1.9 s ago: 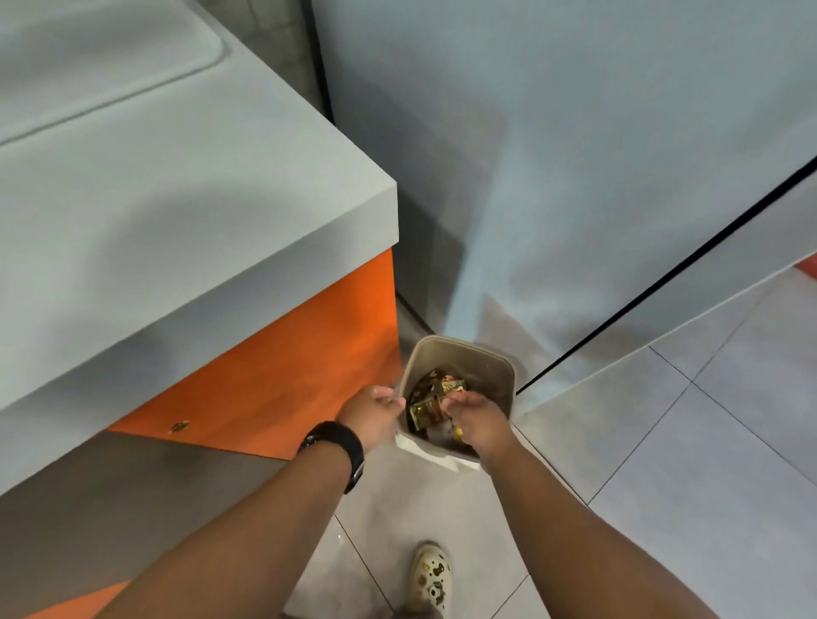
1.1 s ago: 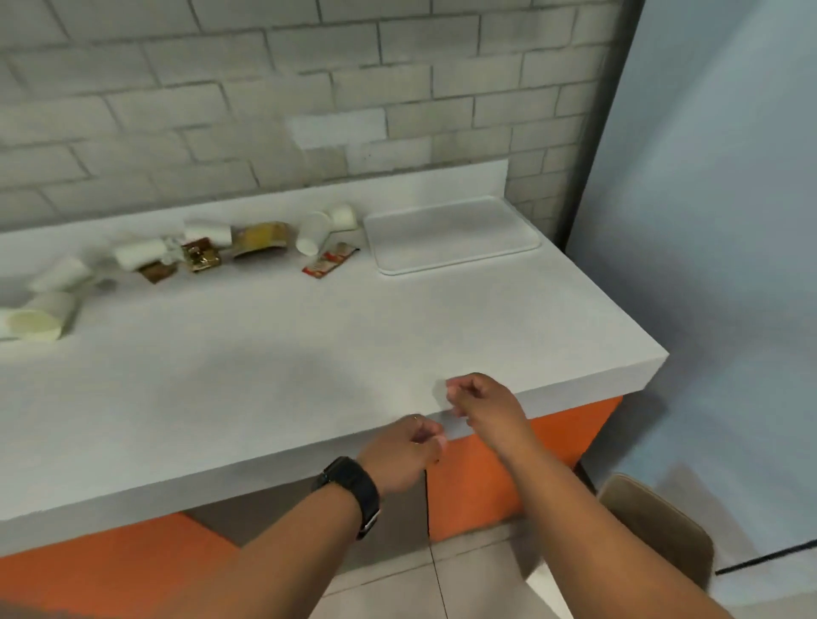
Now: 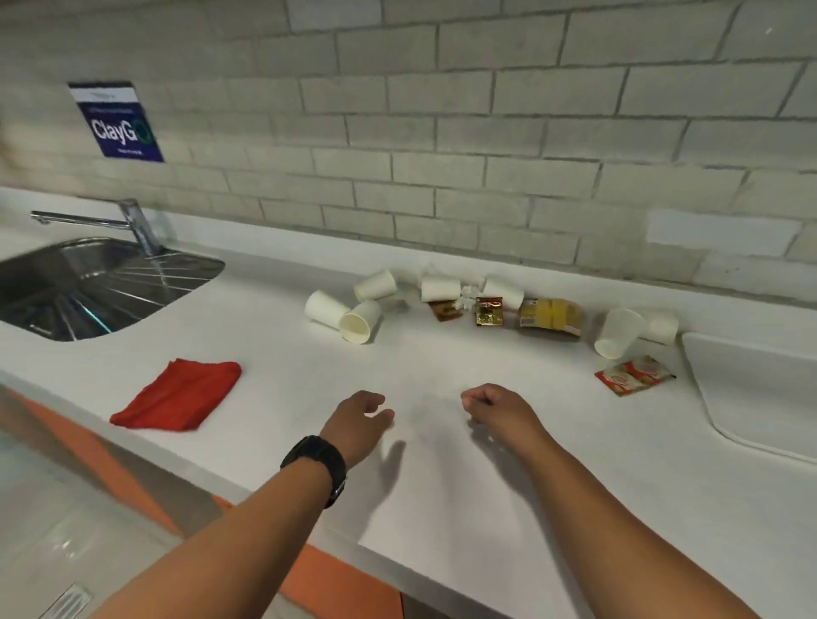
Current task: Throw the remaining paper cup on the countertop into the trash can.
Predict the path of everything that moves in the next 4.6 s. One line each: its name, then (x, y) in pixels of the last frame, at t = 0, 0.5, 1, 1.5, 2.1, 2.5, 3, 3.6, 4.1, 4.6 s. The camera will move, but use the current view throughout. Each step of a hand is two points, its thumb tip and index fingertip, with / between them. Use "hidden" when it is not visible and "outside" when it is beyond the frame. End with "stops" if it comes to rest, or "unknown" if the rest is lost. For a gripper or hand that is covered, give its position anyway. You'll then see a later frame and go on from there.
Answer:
white paper cup: (325, 309) (325, 309) (325, 309) (335, 316) (433, 344) (565, 434) outside outside outside hidden
white paper cup: (361, 320) (361, 320) (361, 320) (367, 320) (475, 350) (630, 463) outside outside outside hidden
left hand: (390, 410)/(384, 398) (331, 362)/(320, 351) (313, 296)/(294, 288) (328, 301)/(324, 306) (424, 314)/(426, 323) (568, 415)/(542, 376) outside outside outside outside
right hand: (465, 399)/(461, 401) (391, 345)/(392, 341) (344, 293)/(378, 304) (349, 315)/(382, 304) (456, 347)/(490, 344) (621, 468)/(665, 458) outside outside outside outside

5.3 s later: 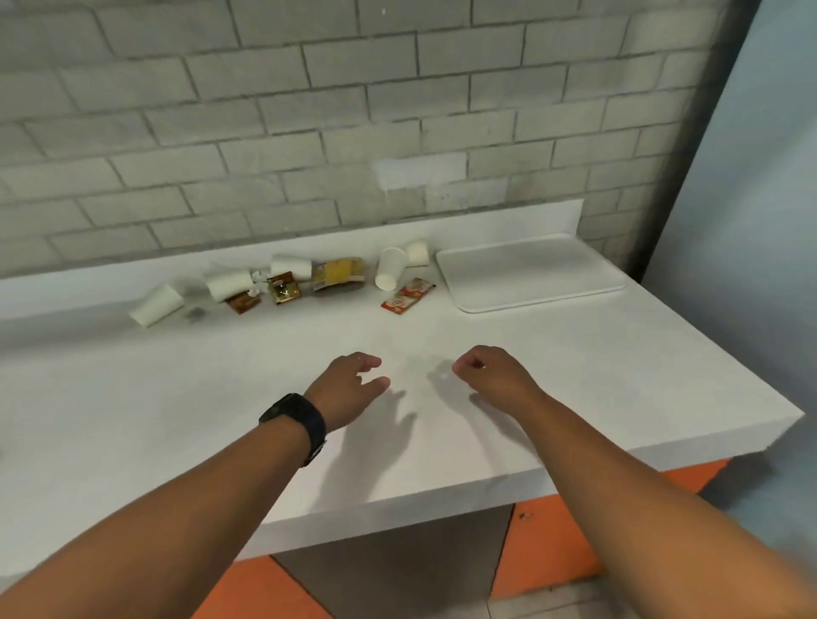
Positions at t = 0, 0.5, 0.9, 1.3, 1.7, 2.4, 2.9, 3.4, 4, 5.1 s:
white paper cup: (391, 268) (391, 268) (391, 268) (390, 265) (386, 270) (413, 305) (569, 373) (796, 541) (811, 589) hidden
white paper cup: (415, 254) (415, 254) (415, 254) (407, 252) (405, 250) (452, 282) (616, 343) outside outside hidden
left hand: (386, 375)/(380, 359) (374, 324)/(360, 311) (385, 280)/(364, 276) (395, 269)/(375, 259) (388, 276)/(368, 267) (411, 317)/(396, 299) (562, 385)/(549, 356) (788, 555)/(761, 515) outside/(743, 541) (587, 400)/(587, 396)
right hand: (456, 367)/(456, 375) (425, 306)/(429, 305) (419, 264)/(428, 258) (413, 252)/(417, 254) (413, 252)/(414, 257) (463, 285)/(465, 285) (642, 358)/(638, 352) outside outside (611, 375)/(603, 380)

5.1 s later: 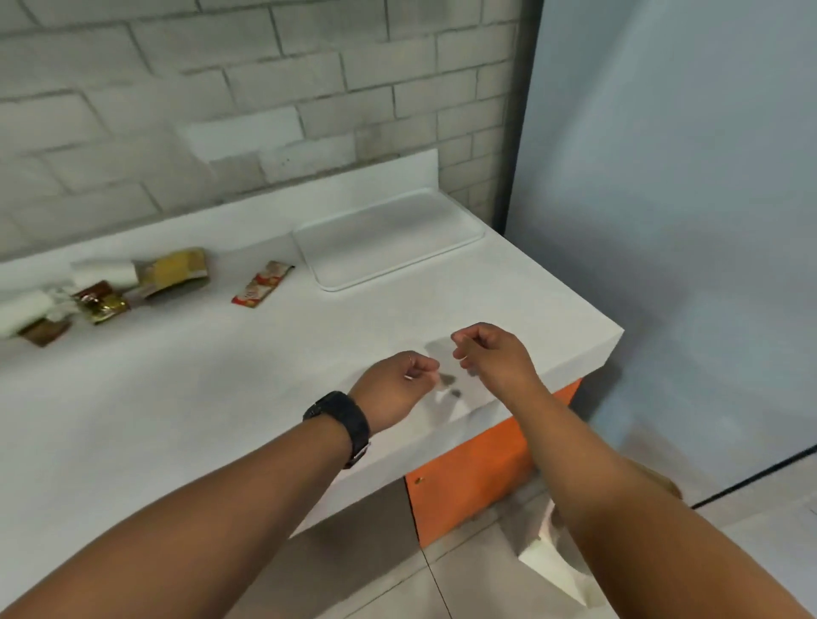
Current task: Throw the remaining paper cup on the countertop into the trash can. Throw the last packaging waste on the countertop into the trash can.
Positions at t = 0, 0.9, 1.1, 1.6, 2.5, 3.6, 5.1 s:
yellow and red food package: (175, 272) (175, 272) (175, 272) (172, 272) (172, 260) (583, 390) (654, 523)
red and white sachet: (263, 283) (263, 283) (263, 283) (255, 279) (254, 289) (653, 419) hidden
left hand: (435, 371)/(439, 364) (197, 354)/(197, 348) (181, 326)/(178, 323) (168, 298)/(149, 280) (134, 269)/(144, 280) (538, 366)/(554, 361) (564, 442)/(560, 422)
right hand: (459, 338)/(453, 344) (248, 334)/(249, 339) (239, 314)/(248, 307) (244, 299)/(253, 282) (259, 289)/(256, 286) (651, 421)/(650, 432) (582, 417)/(579, 423)

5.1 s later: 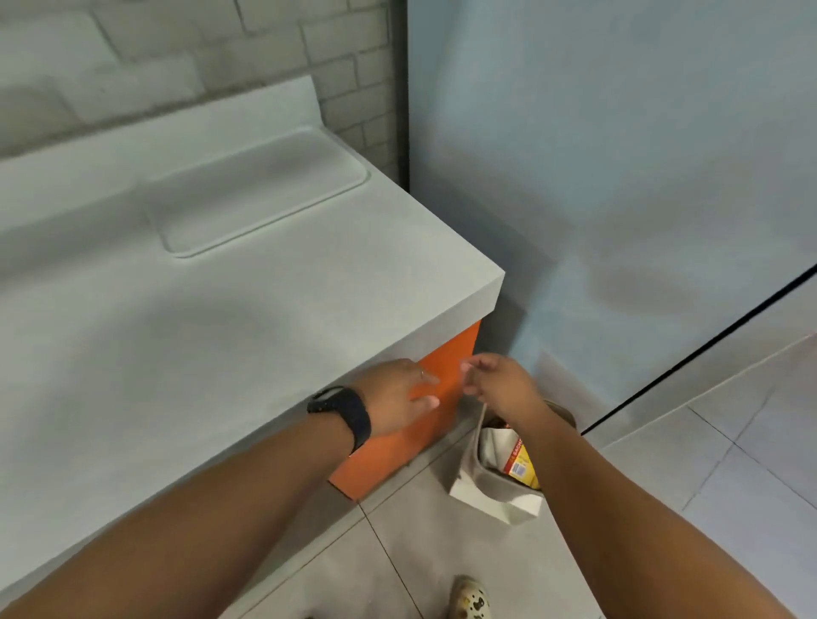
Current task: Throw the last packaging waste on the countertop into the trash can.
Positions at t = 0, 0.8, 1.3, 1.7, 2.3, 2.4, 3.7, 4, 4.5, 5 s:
left hand: (437, 397)/(438, 376) outside/(5, 382) outside outside outside outside outside outside outside outside
right hand: (462, 367)/(458, 373) (108, 333)/(98, 342) outside outside outside outside outside outside outside outside

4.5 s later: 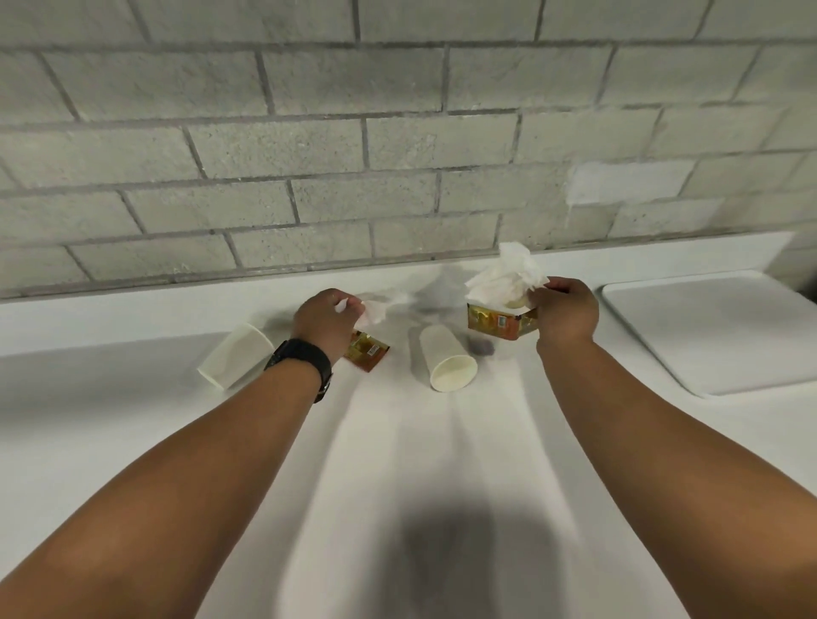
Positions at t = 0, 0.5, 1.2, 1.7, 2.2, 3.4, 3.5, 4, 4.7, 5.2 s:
white tissue: (373, 309) (517, 322) outside outside outside outside outside outside hidden hidden
bunch of crumpled tissue, paper cup and gold wrapper: (504, 290) (631, 346) outside outside outside outside stops
left hand: (357, 300)/(359, 307) (528, 329)/(533, 335) outside outside outside outside outside outside outside (677, 587)/(655, 558)
right hand: (535, 297)/(538, 284) (677, 368)/(702, 361) outside outside outside outside outside outside outside (737, 549)/(730, 557)

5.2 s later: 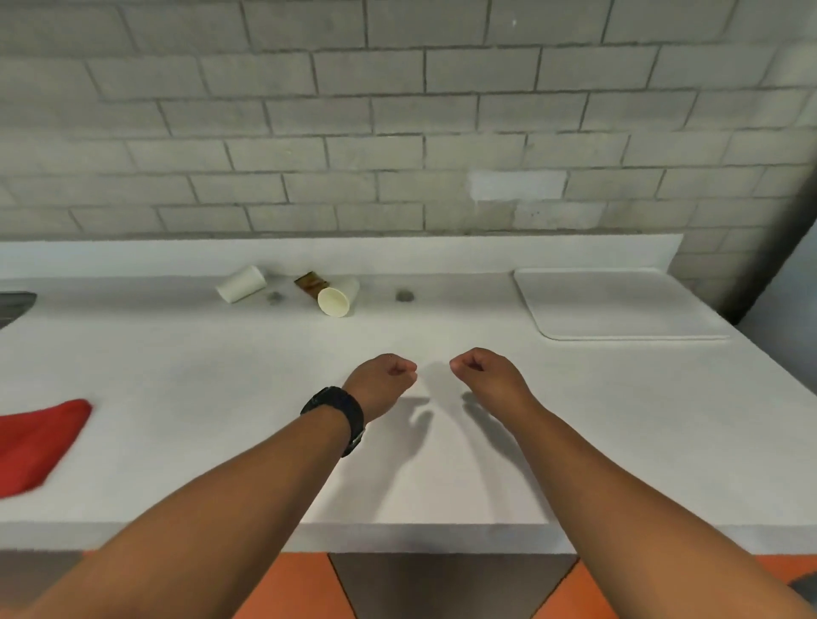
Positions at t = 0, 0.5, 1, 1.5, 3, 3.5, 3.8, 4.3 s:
white paper cup: (241, 283) (241, 283) (241, 283) (241, 279) (532, 397) (776, 563) outside outside
white paper cup: (338, 296) (338, 296) (338, 296) (336, 297) (612, 436) outside outside outside
left hand: (413, 373)/(416, 369) (321, 345)/(321, 340) (247, 308)/(241, 298) (243, 283)/(223, 272) (524, 408)/(511, 374) (760, 565)/(753, 518) outside outside
right hand: (454, 361)/(453, 369) (372, 338)/(374, 345) (329, 303)/(327, 307) (321, 277)/(358, 290) (586, 454)/(646, 436) outside outside outside

